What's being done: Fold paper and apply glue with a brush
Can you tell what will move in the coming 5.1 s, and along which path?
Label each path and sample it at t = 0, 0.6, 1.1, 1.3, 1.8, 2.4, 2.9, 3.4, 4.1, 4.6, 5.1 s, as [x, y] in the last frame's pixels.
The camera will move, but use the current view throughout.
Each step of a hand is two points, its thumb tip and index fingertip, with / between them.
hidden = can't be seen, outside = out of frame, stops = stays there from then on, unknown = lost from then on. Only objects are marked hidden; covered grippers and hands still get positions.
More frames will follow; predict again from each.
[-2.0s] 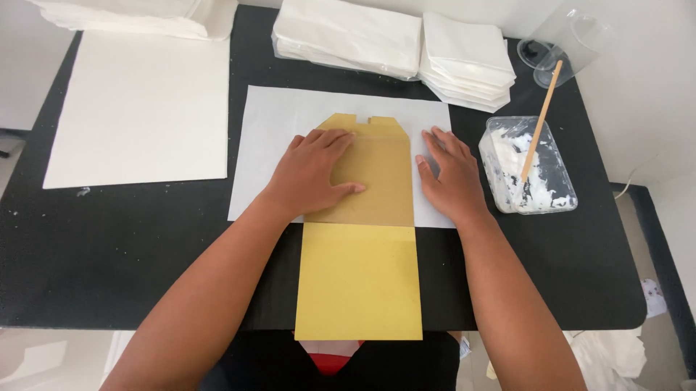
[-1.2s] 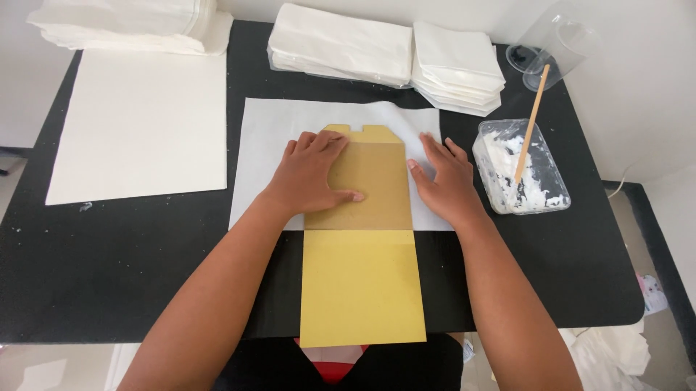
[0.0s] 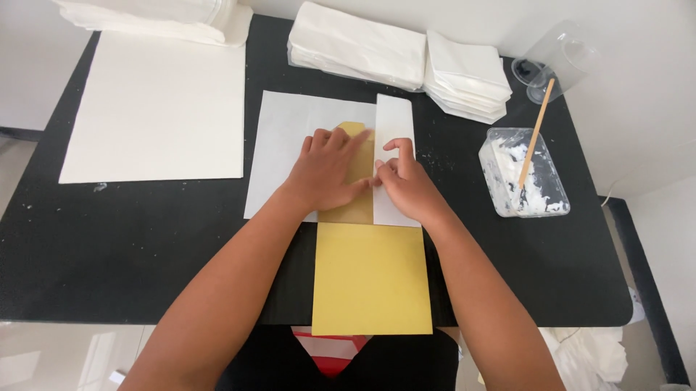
left hand: [376, 185]/[365, 137] [378, 201]/[371, 150] [373, 206]/[382, 157] [389, 210]/[406, 190] [411, 131]/[406, 113] [405, 195]/[407, 176] [425, 178]/[421, 154] [385, 225]/[390, 216] [358, 187]/[357, 185] [304, 154]/[282, 120] [298, 131]/[262, 84]
right hand: [381, 166]/[386, 153] [400, 202]/[404, 184] [394, 240]/[409, 211] [389, 241]/[406, 212] [392, 242]/[407, 212] [400, 244]/[413, 213] [400, 244]/[414, 214] [401, 231]/[411, 214] [372, 148]/[378, 124] stops

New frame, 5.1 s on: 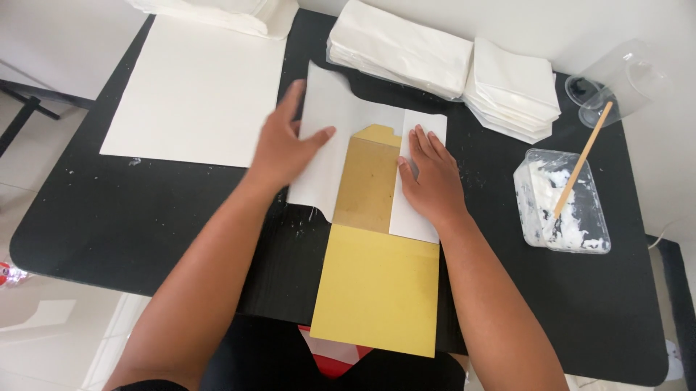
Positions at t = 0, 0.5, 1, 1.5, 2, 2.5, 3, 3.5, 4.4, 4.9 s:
white paper sheet: [364, 163] [393, 168] [398, 164] [402, 165] [401, 165] [396, 164] [391, 165] [389, 164] [394, 170] [399, 172]
left hand: [327, 135]/[297, 84] [371, 134]/[372, 139] [406, 161]/[397, 172] [405, 195]/[408, 170] [416, 187]/[406, 148] [408, 193]/[403, 150] [406, 187]/[387, 161] [400, 187]/[386, 162] [372, 175]/[360, 161] [416, 196]/[410, 151]
right hand: [400, 160]/[411, 136] [404, 158]/[412, 135] [414, 160]/[415, 135] [424, 156]/[422, 130] [422, 153]/[423, 127] [389, 150]/[388, 124] [349, 134]/[356, 119] [338, 117]/[353, 101] [311, 188]/[322, 191] [321, 239]/[324, 232]

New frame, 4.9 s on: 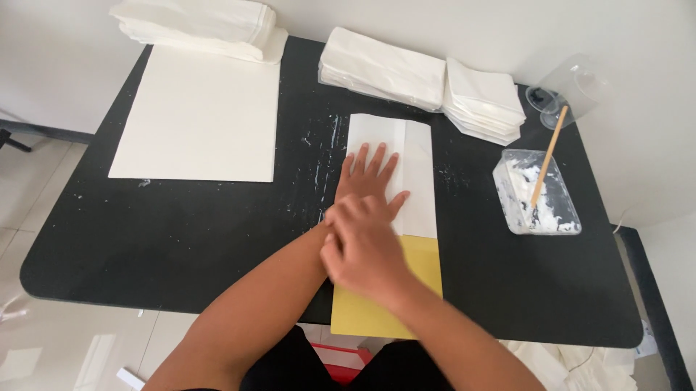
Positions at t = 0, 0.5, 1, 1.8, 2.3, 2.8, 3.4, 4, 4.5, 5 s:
white paper sheet: [389, 174] [389, 175] [399, 182] [419, 190] [418, 189] [419, 188] [416, 192] [394, 190] stops
yellow cardboard template: [388, 235] [388, 235] [405, 247] [422, 253] stops
left hand: [407, 194]/[397, 154] [407, 190]/[395, 156] [380, 194]/[389, 175] [420, 208]/[422, 185] [425, 213]/[425, 181] [429, 215]/[427, 182] [403, 222]/[454, 182] [437, 249]/[436, 222] [440, 250]/[440, 215] [444, 253]/[445, 213]
right hand: [330, 234]/[331, 228] [348, 268]/[358, 232] [419, 344]/[408, 316] [456, 245]/[452, 218] [444, 243]/[439, 221] [443, 250]/[440, 228] [455, 251]/[449, 226] [461, 250]/[453, 228] [564, 151]/[557, 174] [547, 169]/[554, 180]

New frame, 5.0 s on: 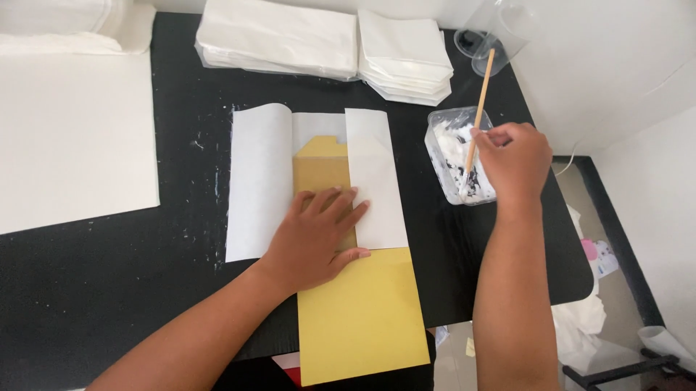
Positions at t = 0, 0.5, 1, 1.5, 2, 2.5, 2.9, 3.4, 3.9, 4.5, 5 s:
long wooden glue brush: [478, 117] [554, 82] [583, 85] [589, 93] [560, 116] [493, 120] [399, 98] [311, 139] [318, 159] [314, 165] [316, 167]
left hand: [369, 252]/[363, 205] [368, 252]/[364, 207] [369, 253]/[364, 207] [369, 254]/[365, 208] [369, 256]/[366, 209] [370, 264]/[358, 207] [364, 259]/[351, 211] [354, 253]/[339, 220] [350, 254]/[320, 200] [348, 254]/[317, 198] [346, 248]/[321, 200]
right hand: [474, 129]/[484, 141] [534, 113]/[533, 115] [529, 111]/[536, 109] [540, 114]/[545, 113] [563, 115]/[559, 117] [491, 115]/[490, 118] [371, 103]/[374, 100] [253, 171]/[265, 159] [246, 196]/[254, 186] [238, 205]/[246, 195] [241, 208]/[247, 197]

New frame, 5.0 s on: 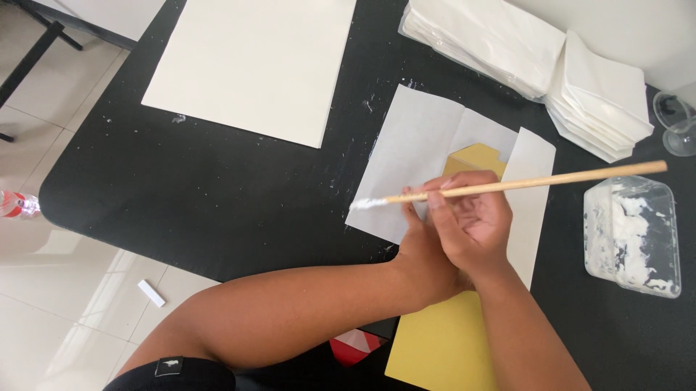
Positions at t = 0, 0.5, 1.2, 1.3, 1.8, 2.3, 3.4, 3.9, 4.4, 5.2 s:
long wooden glue brush: [511, 185] [500, 183] [512, 173] [506, 176] [517, 173] [509, 173] [545, 166] [483, 73] [486, 74] [487, 66]
left hand: [479, 274]/[468, 213] [482, 274]/[466, 218] [484, 286]/[470, 211] [485, 287]/[471, 212] [486, 292]/[470, 217] [489, 290]/[473, 221] [494, 294]/[485, 235] [493, 287]/[490, 230] [490, 287]/[488, 223] [492, 285]/[492, 222]
right hand: [429, 196]/[442, 188] [421, 200]/[434, 192] [434, 185]/[450, 179] [430, 188]/[445, 182] [439, 180]/[452, 176] [431, 182]/[443, 176] [472, 165]/[483, 161] [427, 108]/[428, 115] [427, 98]/[435, 111] [424, 102]/[431, 112]

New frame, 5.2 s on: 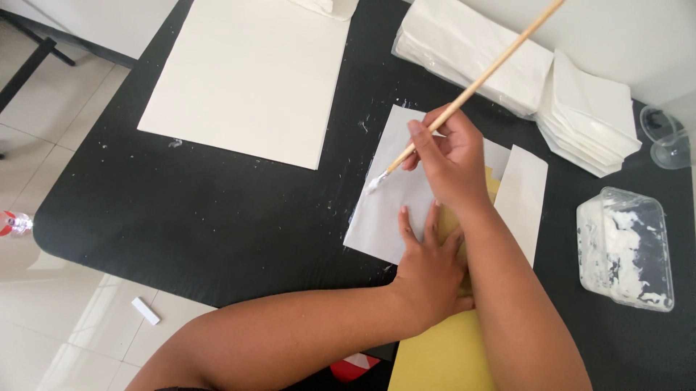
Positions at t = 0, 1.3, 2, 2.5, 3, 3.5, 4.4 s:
long wooden glue brush: [470, 91] [484, 97] [516, 104] [499, 110] [506, 110] [516, 107] [516, 107]
left hand: [484, 299]/[482, 236] [482, 300]/[483, 247] [490, 303]/[492, 248] stops
right hand: [412, 124]/[419, 133] [422, 128]/[421, 120] [436, 123]/[432, 123] [429, 134]/[425, 135] [436, 123]/[433, 125] [441, 120]/[440, 122] [447, 113]/[443, 115]

